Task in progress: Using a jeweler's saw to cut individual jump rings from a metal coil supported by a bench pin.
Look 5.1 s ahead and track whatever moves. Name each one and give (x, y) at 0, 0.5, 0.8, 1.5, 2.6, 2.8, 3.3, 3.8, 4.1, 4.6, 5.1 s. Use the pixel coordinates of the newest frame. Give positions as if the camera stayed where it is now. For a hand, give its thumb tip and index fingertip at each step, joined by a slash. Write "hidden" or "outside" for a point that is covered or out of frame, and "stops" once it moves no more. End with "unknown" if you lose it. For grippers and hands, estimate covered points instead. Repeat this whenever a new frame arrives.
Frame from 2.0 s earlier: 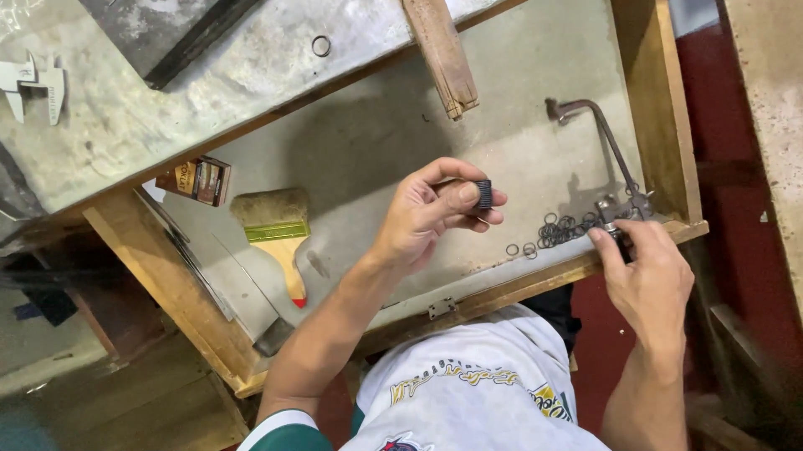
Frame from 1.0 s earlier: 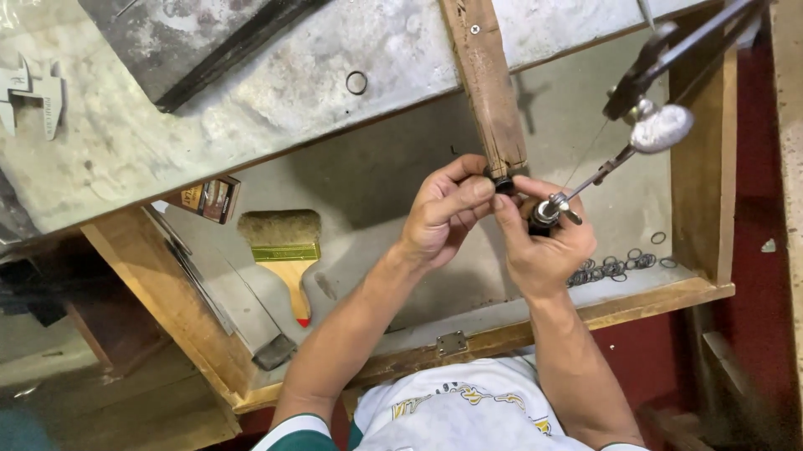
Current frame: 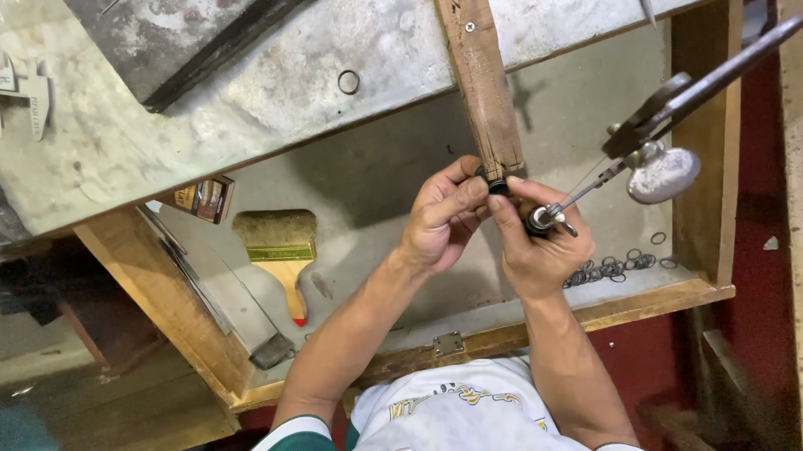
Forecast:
jeweler's saw: (646, 140) (635, 132) (630, 187) (512, 200) (487, 219) (503, 210) (505, 212) stops
right hand: (497, 188)/(520, 179) (496, 189)/(524, 175) (559, 263)/(574, 210) (524, 248)/(515, 227) (551, 229)/(533, 214) (534, 247)/(524, 224) (519, 276)/(528, 247) (518, 279)/(530, 249) (517, 280)/(529, 251) (523, 284)/(530, 252) (516, 281)/(529, 249)

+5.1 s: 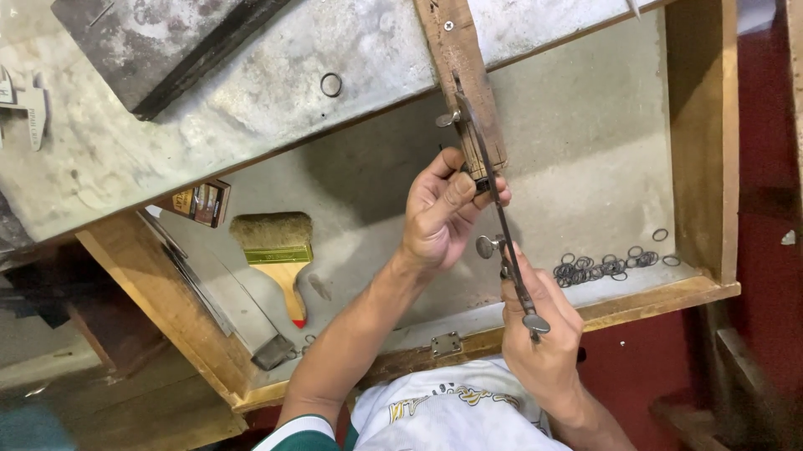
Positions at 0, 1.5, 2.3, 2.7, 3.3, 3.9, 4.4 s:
jeweler's saw: (499, 215) (498, 194) (501, 215) (501, 218) (488, 185) (501, 226) (488, 187)
right hand: (507, 283)/(517, 251) (503, 257)/(501, 227) (506, 270)/(504, 238) (504, 273)/(502, 243) (501, 255)/(499, 223) (506, 278)/(505, 247) (501, 257)/(499, 222)

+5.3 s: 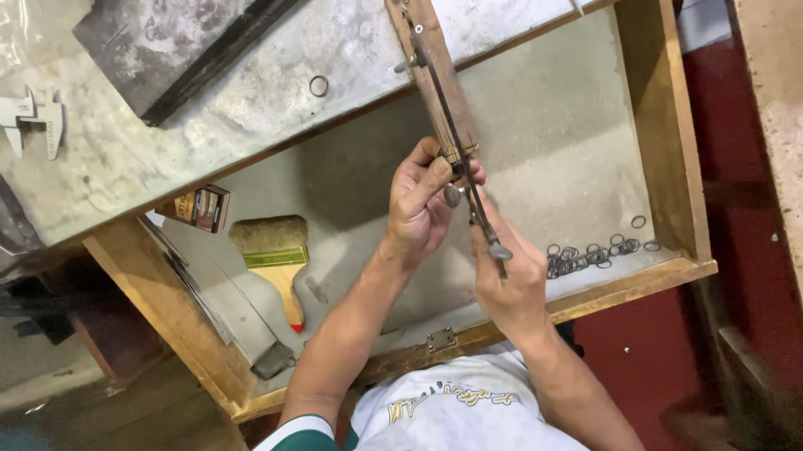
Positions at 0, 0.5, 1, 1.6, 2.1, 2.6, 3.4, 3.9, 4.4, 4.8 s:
jeweler's saw: (462, 157) (473, 190) (481, 207) (464, 159) (473, 188) (481, 206) (478, 199) (467, 168) (463, 158) (461, 156)
right hand: (480, 227)/(474, 194) (487, 259)/(486, 228) (488, 256)/(485, 225) (480, 228)/(475, 192) (486, 252)/(483, 222) (489, 254)/(485, 223) (487, 252)/(482, 220) (482, 233)/(478, 198) (482, 228)/(476, 192) (485, 245)/(482, 209)

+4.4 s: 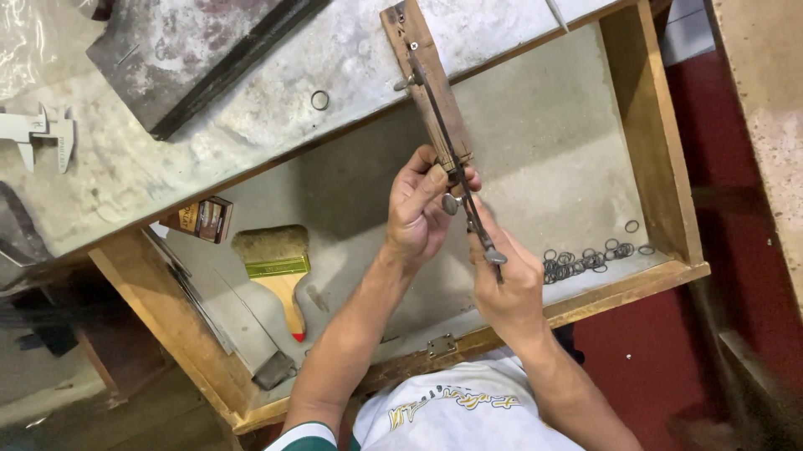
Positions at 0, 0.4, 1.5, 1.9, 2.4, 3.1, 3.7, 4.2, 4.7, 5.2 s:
jeweler's saw: (457, 163) (455, 161) (470, 202) (467, 195) (468, 193) (467, 197) (435, 255) (616, 210) (606, 216) (602, 233)
small cut jump ring: hidden hidden hidden hidden hidden hidden (460, 240) (457, 302) (474, 340) (499, 370)
left hand: (440, 169)/(442, 160) (438, 168)/(440, 161) (440, 170)/(443, 161) (439, 172)/(439, 162) (439, 170)/(442, 159) (445, 194)/(445, 167) (448, 241)/(461, 238) (436, 303)/(453, 294) (449, 338)/(466, 333) (480, 366)/(492, 355)
right hand: (476, 231)/(469, 196) (480, 247)/(476, 212) (480, 255)/(473, 223) (478, 253)/(472, 220) (478, 252)/(471, 218) (482, 257)/(478, 227) (476, 300)/(470, 278) (572, 281)/(584, 267) (599, 268)/(619, 253) (500, 372)/(514, 370)

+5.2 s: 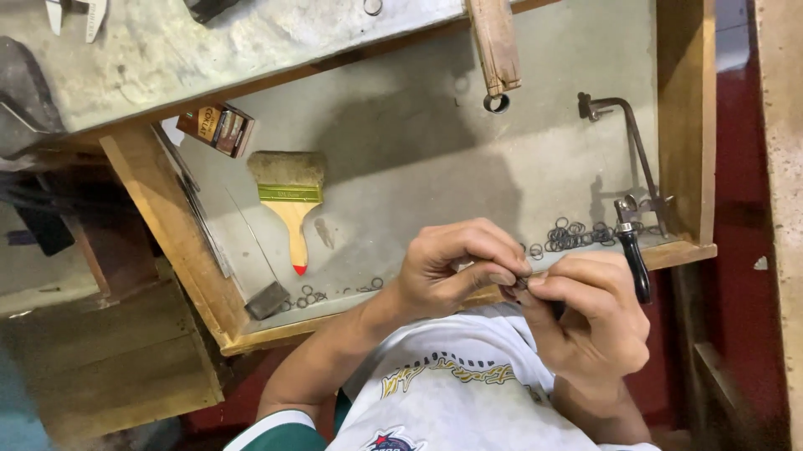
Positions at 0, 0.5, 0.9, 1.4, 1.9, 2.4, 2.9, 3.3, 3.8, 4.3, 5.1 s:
dark metal wire coil: (496, 101) (496, 101) (496, 101) (496, 101) (498, 104) (510, 114) (511, 218) (518, 246) (521, 267) (522, 282) (520, 287)
single metal jump ring: (373, 5) (373, 5) (373, 5) (373, 5) (404, 57) (432, 105) (492, 215) (495, 231) (499, 254) (504, 280) (503, 286)
small cut jump ring: (524, 281) (520, 283) (517, 280) (604, 229) (570, 179) stops
left hand: (507, 272)/(520, 266) (508, 271)/(510, 267) (506, 268)/(510, 265) (497, 213)/(499, 191) (390, 25)/(379, 8) (429, 109)/(430, 100) (492, 229)/(489, 211) (504, 255)/(501, 244) (495, 276)/(498, 264) (501, 296)/(503, 281) (495, 297)/(499, 286)
right hand: (523, 285)/(538, 284) (537, 289)/(536, 281) (527, 283)/(533, 279) (613, 229)/(611, 221) (476, 115)/(509, 101) (498, 123)/(514, 107) (519, 230)/(525, 199) (526, 262)/(531, 226) (524, 281)/(541, 248) (525, 296)/(542, 268) (520, 299)/(536, 274)

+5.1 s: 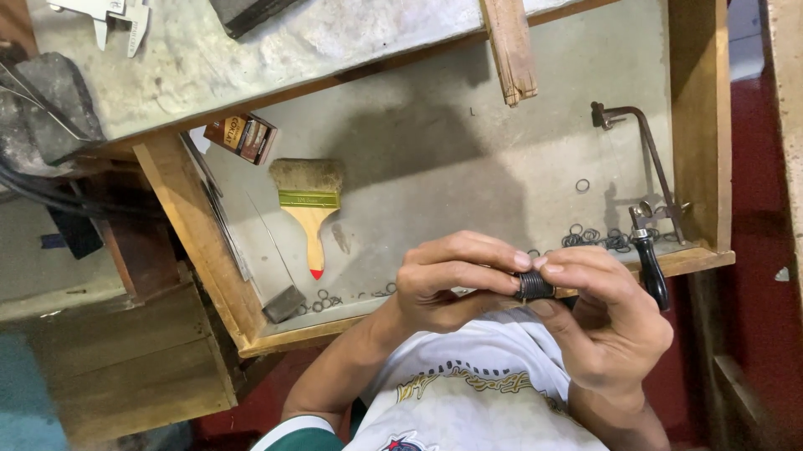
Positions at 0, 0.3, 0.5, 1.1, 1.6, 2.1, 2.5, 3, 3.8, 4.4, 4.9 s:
dark metal wire coil: (536, 286) (534, 285) (533, 283) (534, 282) (534, 280) (532, 288) (531, 302) (496, 252) (504, 190) (526, 218) (532, 141)
thin metal rod: outside outside outside outside outside outside outside outside outside (721, 28) outside
left hand: (511, 296)/(515, 285) (512, 296)/(515, 285) (512, 296)/(512, 285) (515, 295)/(514, 282) (515, 293)/(514, 280) (513, 296)/(513, 288) (507, 305)/(511, 300) (481, 264)/(479, 253) (490, 217)/(483, 206) (496, 235)/(497, 232) (515, 171)/(509, 164)
right hand: (536, 299)/(551, 274) (533, 296)/(547, 274) (533, 292)/(547, 270) (533, 293)/(549, 271) (533, 291)/(549, 269) (530, 297)/(546, 274) (529, 310)/(542, 280) (564, 188)/(565, 151) (630, 10)/(642, 1) (621, 139)/(631, 130) (608, 197)/(645, 201)

